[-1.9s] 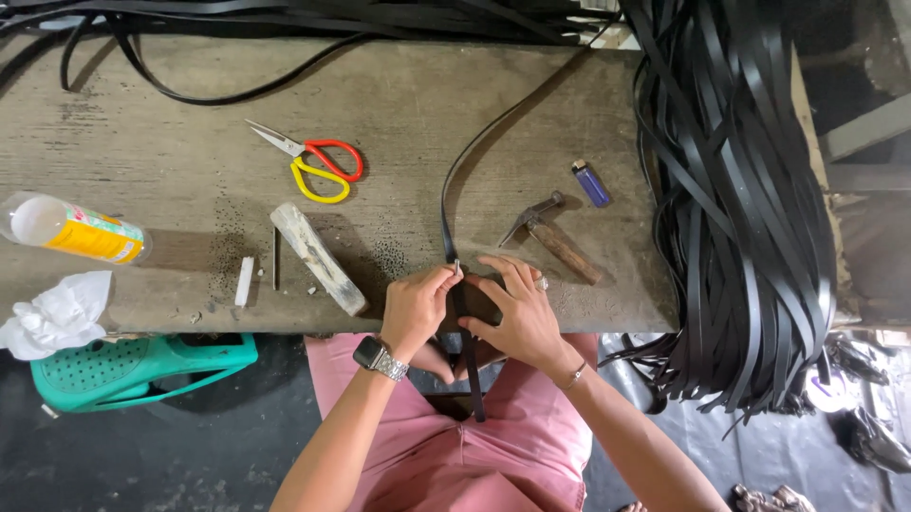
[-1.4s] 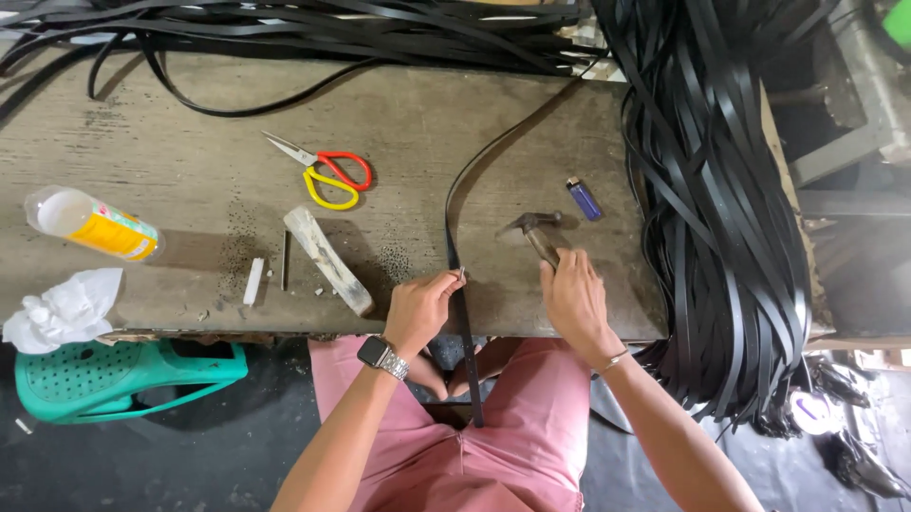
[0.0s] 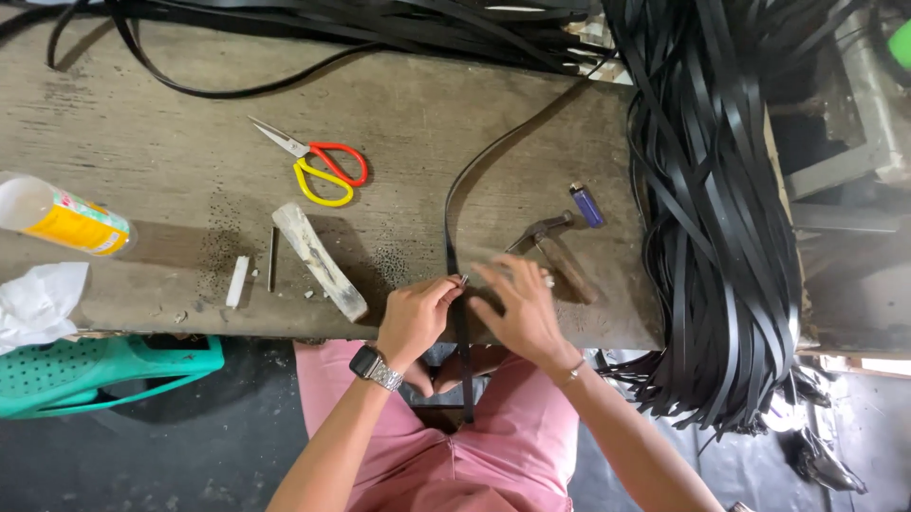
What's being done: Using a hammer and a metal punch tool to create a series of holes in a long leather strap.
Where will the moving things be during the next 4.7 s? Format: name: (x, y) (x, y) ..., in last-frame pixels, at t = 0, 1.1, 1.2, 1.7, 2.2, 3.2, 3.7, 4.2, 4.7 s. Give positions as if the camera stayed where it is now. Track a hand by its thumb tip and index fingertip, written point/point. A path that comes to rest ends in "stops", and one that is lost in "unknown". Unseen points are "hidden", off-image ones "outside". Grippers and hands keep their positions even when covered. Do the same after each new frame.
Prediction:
silver metal punch: (463, 280) (451, 264) (452, 264) (454, 266) (462, 276) (462, 279) (458, 269) (442, 257) (446, 261)
left hand: (460, 286)/(460, 288) (454, 272)/(453, 277) (454, 273)/(452, 278) (456, 273)/(455, 279) (460, 279)/(458, 284) (458, 280)/(458, 282) (455, 278)/(453, 282) (449, 267)/(449, 273) (453, 271)/(449, 277)
right hand: (480, 298)/(477, 261) (454, 322)/(464, 272) (454, 322)/(464, 272) (455, 323)/(463, 271) (557, 265)/(577, 255) (538, 277)/(553, 291) (460, 299)/(468, 262) (452, 316)/(461, 276) (453, 315)/(462, 277)

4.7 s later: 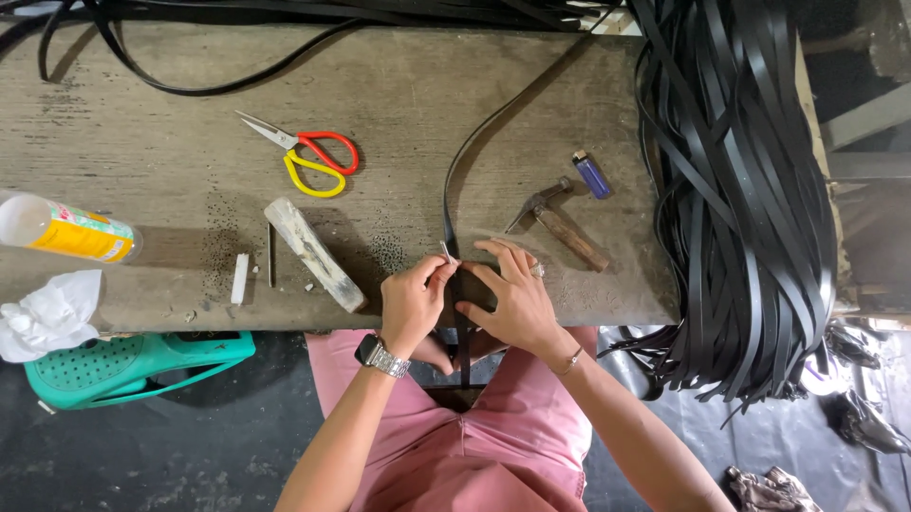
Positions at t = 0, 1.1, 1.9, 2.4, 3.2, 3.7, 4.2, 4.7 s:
wooden-handled hammer: (561, 226) (556, 229) (519, 261) (493, 267) (550, 235) stops
silver metal punch: (447, 253) (457, 263) (461, 269) (459, 272) (443, 256) (440, 250) (445, 245) (450, 250)
right hand: (458, 307)/(466, 268) (553, 242)/(571, 230) (515, 289)/(523, 276) (505, 294)/(517, 278) (457, 307)/(472, 266) (458, 313)/(473, 269) stops

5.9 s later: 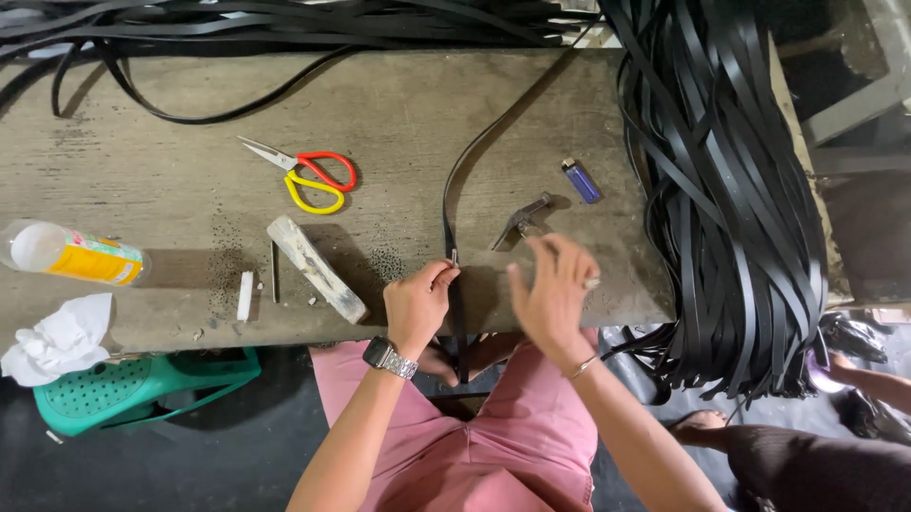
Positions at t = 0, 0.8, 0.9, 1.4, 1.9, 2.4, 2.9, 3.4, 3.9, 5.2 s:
wooden-handled hammer: (538, 236) (541, 238) (523, 248) (542, 250) (541, 227) (538, 242) stops
silver metal punch: (455, 257) (456, 266) (458, 265) (456, 265) (458, 266) (427, 232) (461, 357) (412, 341) (410, 357) (452, 361)
long black leather strap: (447, 189) (447, 192) (446, 193) (445, 191) (447, 191) (448, 186) (445, 197) (428, 232) (433, 233) (464, 227)
left hand: (457, 265)/(451, 272) (458, 267)/(451, 271) (456, 266)/(451, 270) (455, 266)/(452, 269) (453, 270)/(451, 275) (440, 248)/(444, 253) (470, 374)/(468, 371) (421, 358)/(432, 346) (418, 370)/(433, 362) (458, 376)/(468, 373)
right hand: (508, 264)/(524, 242) (532, 250)/(548, 250) (517, 262)/(532, 264) (512, 271)/(533, 262) (540, 240)/(553, 220) (456, 302)/(473, 258) (458, 294)/(476, 259) (448, 403)/(441, 394) (444, 352)/(428, 307) (483, 300)/(471, 315)

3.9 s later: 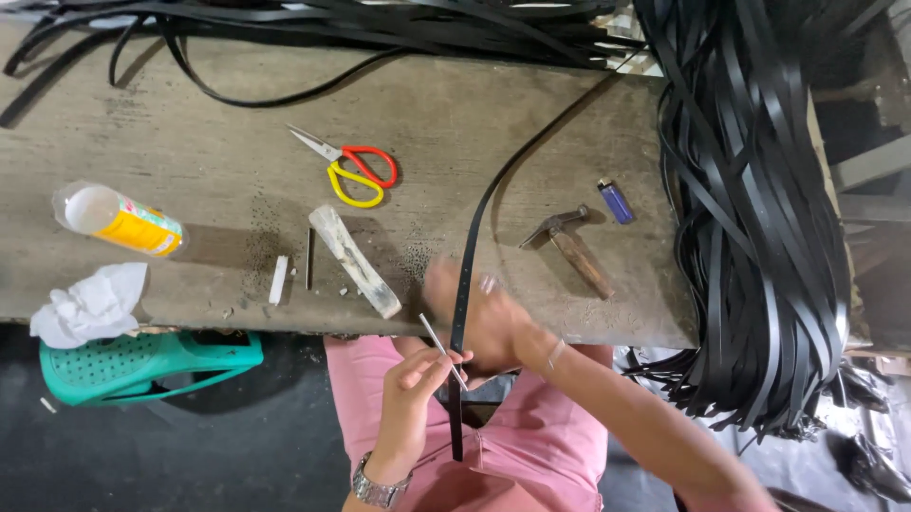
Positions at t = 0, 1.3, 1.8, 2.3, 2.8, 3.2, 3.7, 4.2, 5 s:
silver metal punch: (443, 351) (478, 361) (469, 354) (465, 279) (456, 279) stops
long black leather strap: (474, 232) (502, 229) (504, 230) (513, 230) (512, 240) (529, 234) (540, 239) (610, 361) (468, 139)
left hand: (448, 365)/(463, 359) (483, 375)/(492, 374) (477, 372)/(488, 369) (465, 297)/(458, 299) (501, 303)/(514, 296) (513, 308)/(528, 293) (515, 285)/(532, 270) (515, 269)/(532, 264) outside
right hand: (468, 351)/(455, 305) (516, 302)/(503, 316) (506, 328)/(493, 302) (532, 334)/(523, 291) (529, 352)/(511, 309) (525, 361)/(507, 333) (548, 378)/(526, 360) outside (654, 231)/(651, 222)

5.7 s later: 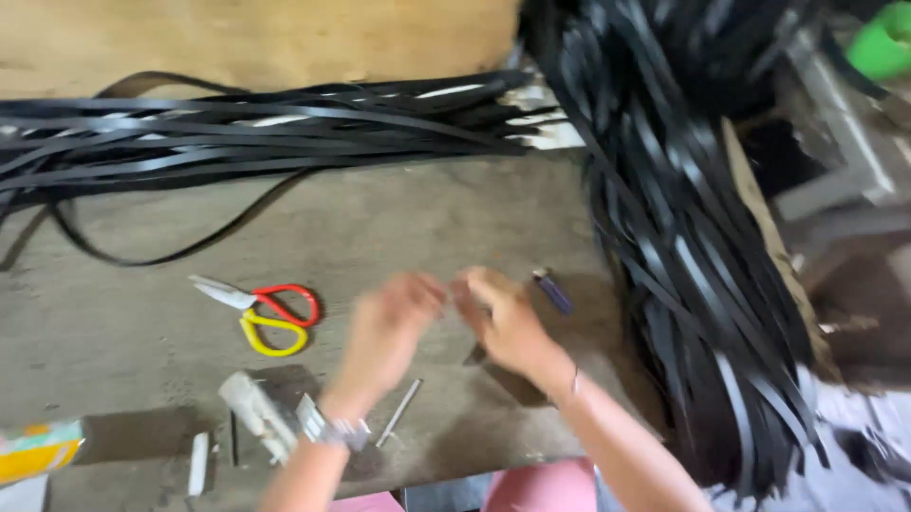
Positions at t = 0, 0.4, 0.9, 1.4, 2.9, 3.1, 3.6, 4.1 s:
long black leather strap: hidden hidden hidden hidden (586, 324) (587, 321) (458, 280) (426, 288)
left hand: (420, 293)/(437, 289) (565, 420)/(579, 420) (574, 424)/(588, 426) (568, 424)/(581, 427) (571, 491)/(574, 487) (560, 486)/(559, 480) (477, 464)/(454, 424) (447, 452)/(431, 432)
right hand: (457, 297)/(452, 286) (584, 433)/(578, 429) (716, 464)/(739, 454) (685, 455)/(712, 444) (589, 445)/(568, 420) (589, 375)/(578, 346) (473, 317)/(483, 271) (462, 434)/(455, 398)

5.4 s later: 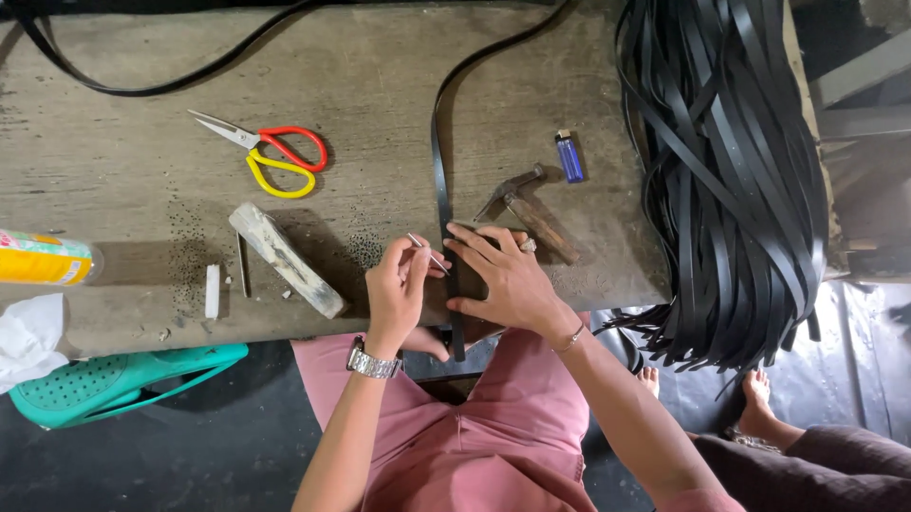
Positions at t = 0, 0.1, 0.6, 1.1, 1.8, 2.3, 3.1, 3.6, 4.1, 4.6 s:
wooden-handled hammer: (531, 215) (531, 215) (531, 215) (531, 215) (533, 217) (552, 232) (514, 277) (539, 214) stops
silver metal punch: (428, 253) (431, 255) (435, 255) (440, 259) (452, 269) (456, 271) (463, 271) (459, 273) (428, 253) (427, 252)
left hand: (423, 249)/(428, 246) (426, 248)/(430, 247) (432, 248)/(437, 249) (442, 257)/(443, 260) (453, 269)/(461, 272) (452, 269)/(461, 275) (451, 273)/(462, 279) (456, 276)/(462, 274) (432, 253)/(435, 253) (430, 252)/(437, 253)
right hand: (444, 305)/(447, 241) (444, 304)/(447, 241) (445, 303)/(448, 243) (444, 304)/(448, 243) (534, 235)/(552, 220) (540, 242)/(555, 247) (512, 310)/(534, 304) (516, 249)/(524, 223) (447, 301)/(448, 257) (451, 295)/(450, 260)

